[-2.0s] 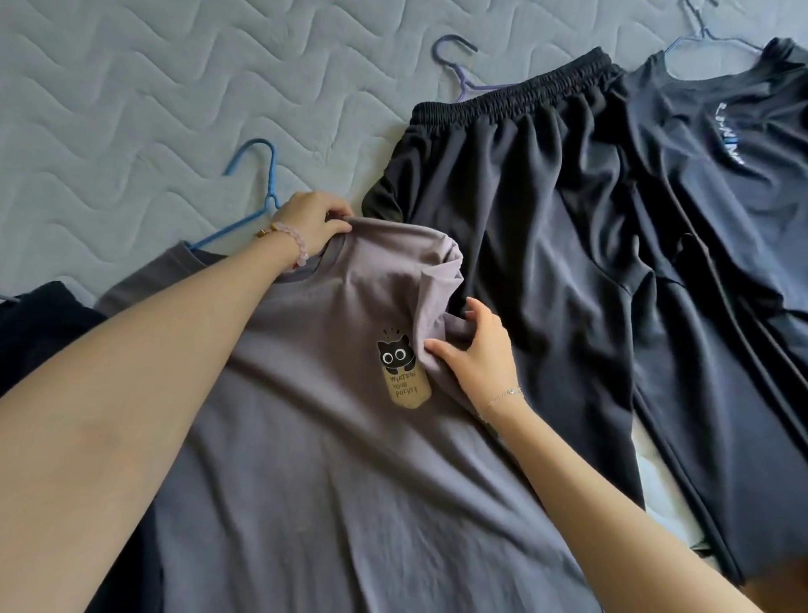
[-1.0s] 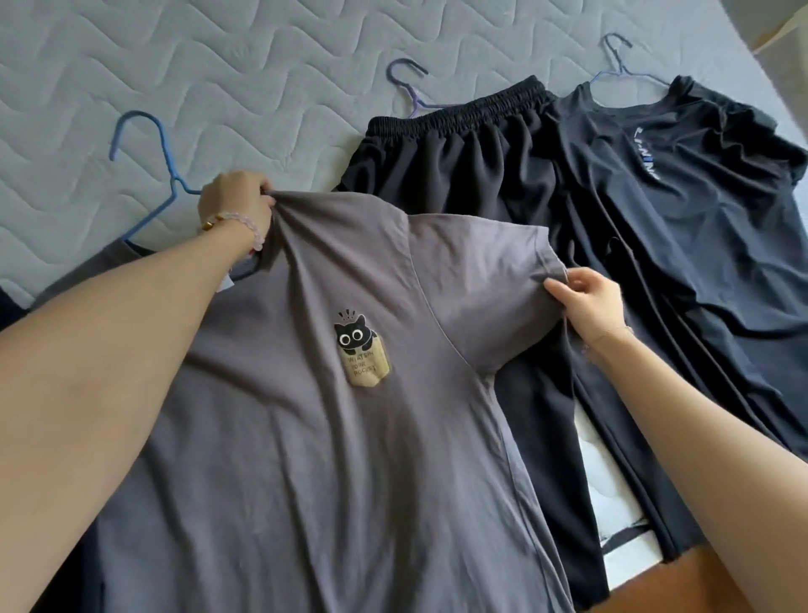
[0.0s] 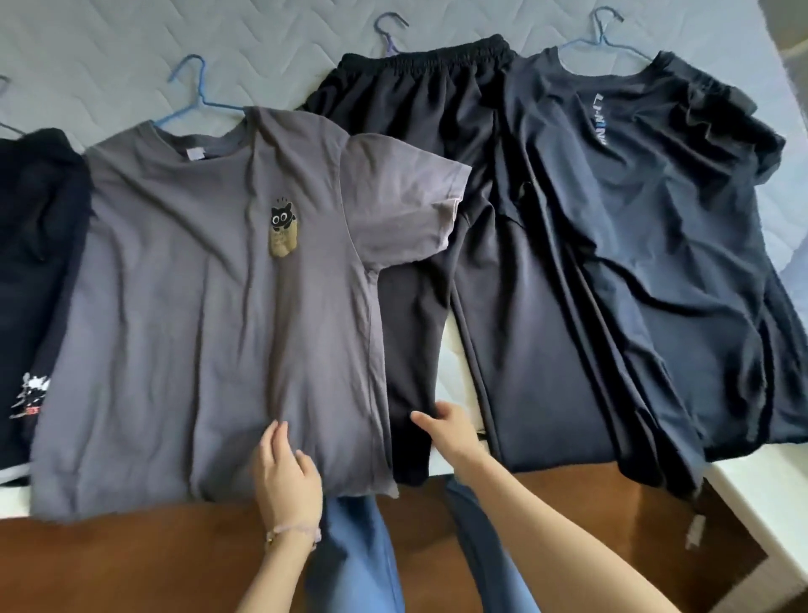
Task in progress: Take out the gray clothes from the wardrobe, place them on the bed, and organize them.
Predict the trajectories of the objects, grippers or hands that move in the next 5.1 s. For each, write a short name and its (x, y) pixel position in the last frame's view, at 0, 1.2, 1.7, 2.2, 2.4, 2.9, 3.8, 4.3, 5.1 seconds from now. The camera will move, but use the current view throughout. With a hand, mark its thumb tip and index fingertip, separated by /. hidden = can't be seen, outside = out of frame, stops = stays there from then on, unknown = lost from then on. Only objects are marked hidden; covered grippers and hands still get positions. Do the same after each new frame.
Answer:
black trousers on purple hanger: (454, 246) (458, 280) (453, 291) (459, 283) (459, 283) (456, 260) (419, 260) stops
dark Li-Ning T-shirt on blue hanger: (650, 253) (650, 253) (650, 253) (650, 253) (650, 253) (650, 253) (650, 253) (620, 249) (668, 261)
left hand: (296, 462)/(286, 434) (371, 454)/(335, 448) (315, 490)/(308, 504) (329, 531)/(318, 533) (421, 529)/(419, 529) (514, 454)/(520, 474) (523, 383)/(510, 369) (583, 330)/(576, 341) (625, 326)/(558, 343)
right hand: (413, 417)/(414, 423) (456, 459)/(454, 456) (436, 489)/(432, 484) (471, 517)/(466, 516) (538, 481)/(529, 469) (650, 435)/(635, 420) (705, 309)/(688, 301) (762, 296)/(766, 299) outside

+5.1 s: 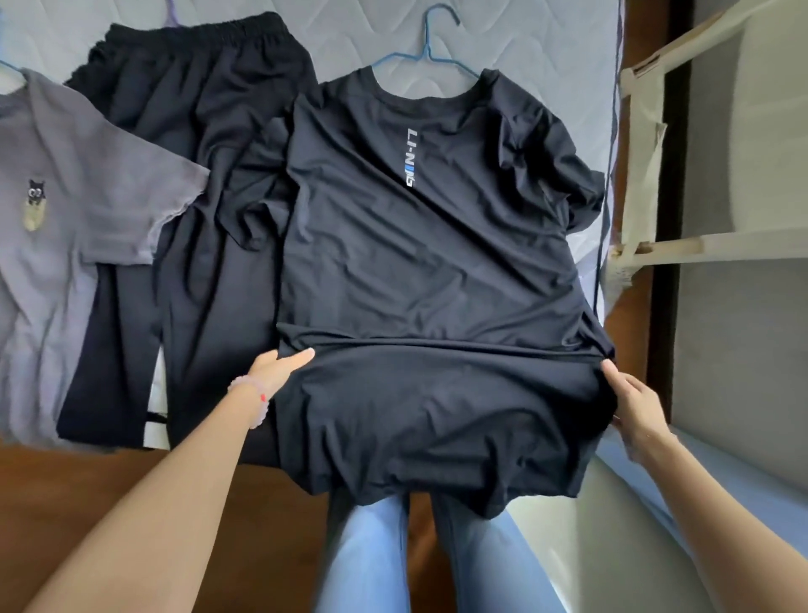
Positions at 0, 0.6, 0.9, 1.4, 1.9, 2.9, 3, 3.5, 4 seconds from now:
dark Li-Ning T-shirt on blue hanger: (436, 284) (434, 286) (433, 296) (421, 299) (419, 282) (461, 224) (458, 218) (444, 230) (450, 234)
left hand: (314, 347)/(279, 348) (257, 405)/(262, 409) (267, 435)/(262, 448) (278, 170)/(284, 165) (308, 93)/(301, 94) (350, 41)/(348, 21) (317, 50)/(318, 36) (257, 148)/(256, 159) (253, 86)/(245, 71)
right hand: (596, 361)/(593, 377) (605, 472)/(598, 477) (595, 502)/(598, 511) (578, 185)/(576, 167) (541, 113)/(545, 111) (552, 49)/(579, 28) (575, 46)/(602, 20) (598, 169)/(601, 167) (803, 146)/(804, 142)

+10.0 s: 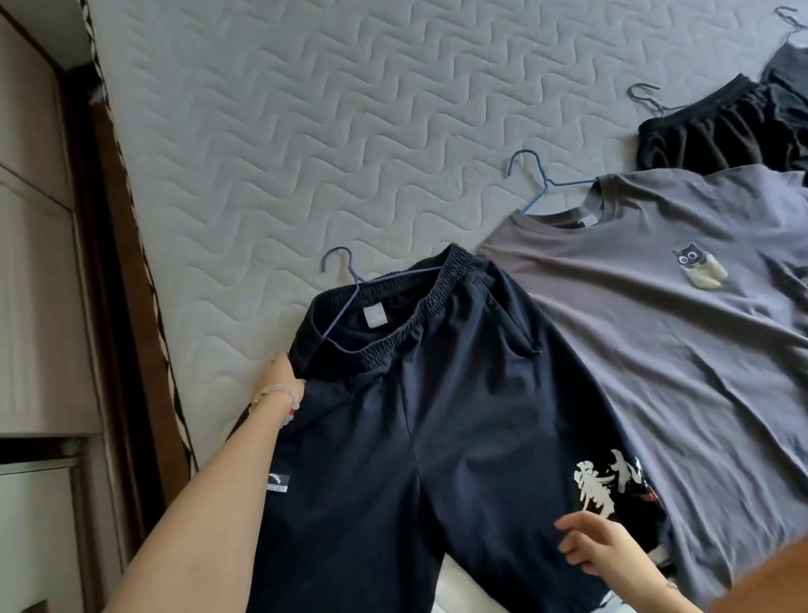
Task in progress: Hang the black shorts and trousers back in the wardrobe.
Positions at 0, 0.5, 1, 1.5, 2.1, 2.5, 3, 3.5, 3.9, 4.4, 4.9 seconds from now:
black printed shorts on purple hanger: (423, 436) (414, 439) (416, 425) (424, 469) outside hidden hidden hidden hidden hidden hidden
left hand: (301, 378)/(286, 370) (289, 373)/(286, 367) (338, 258)/(329, 265) (250, 385)/(259, 381) outside unknown
right hand: (576, 547)/(558, 539) (573, 541)/(549, 534) (575, 539)/(549, 529) (662, 595)/(623, 574) outside outside unknown

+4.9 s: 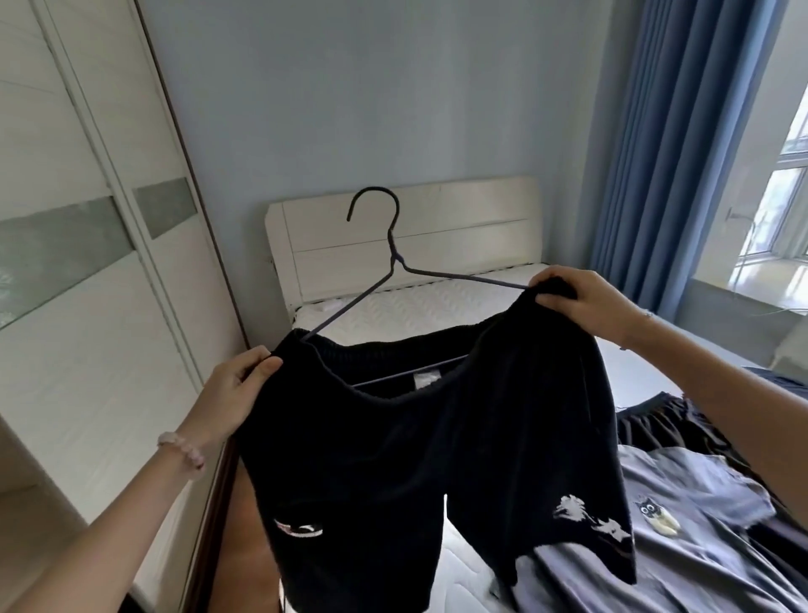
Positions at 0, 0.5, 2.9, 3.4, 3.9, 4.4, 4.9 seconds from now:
black trousers on purple hanger: (669, 430) (669, 430) (669, 430) (669, 430) (669, 430) (653, 445) (651, 447)
black printed shorts on purple hanger: (436, 455) (438, 462) outside outside (784, 488) (740, 504) (742, 508)
left hand: (277, 357)/(272, 384) (285, 361)/(290, 389) outside outside (687, 444)/(695, 460) (657, 483)/(667, 497) (656, 480)/(663, 498)
right hand: (536, 299)/(525, 291) (548, 310)/(536, 304) unknown

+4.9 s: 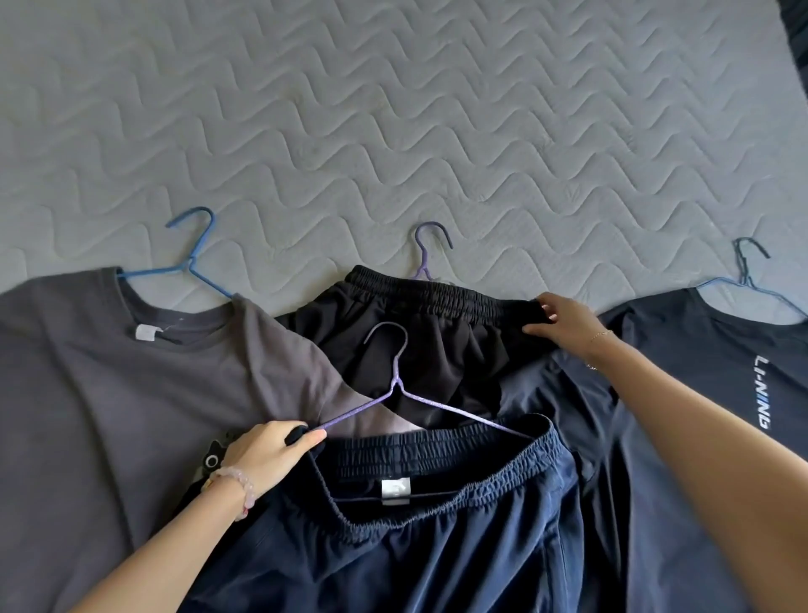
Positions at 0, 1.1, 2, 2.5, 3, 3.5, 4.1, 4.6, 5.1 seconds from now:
black trousers on purple hanger: (429, 360) (703, 419) hidden hidden hidden hidden hidden hidden hidden
black printed shorts on purple hanger: (398, 556) outside hidden hidden hidden hidden hidden hidden hidden
left hand: (322, 424)/(303, 452) outside unknown

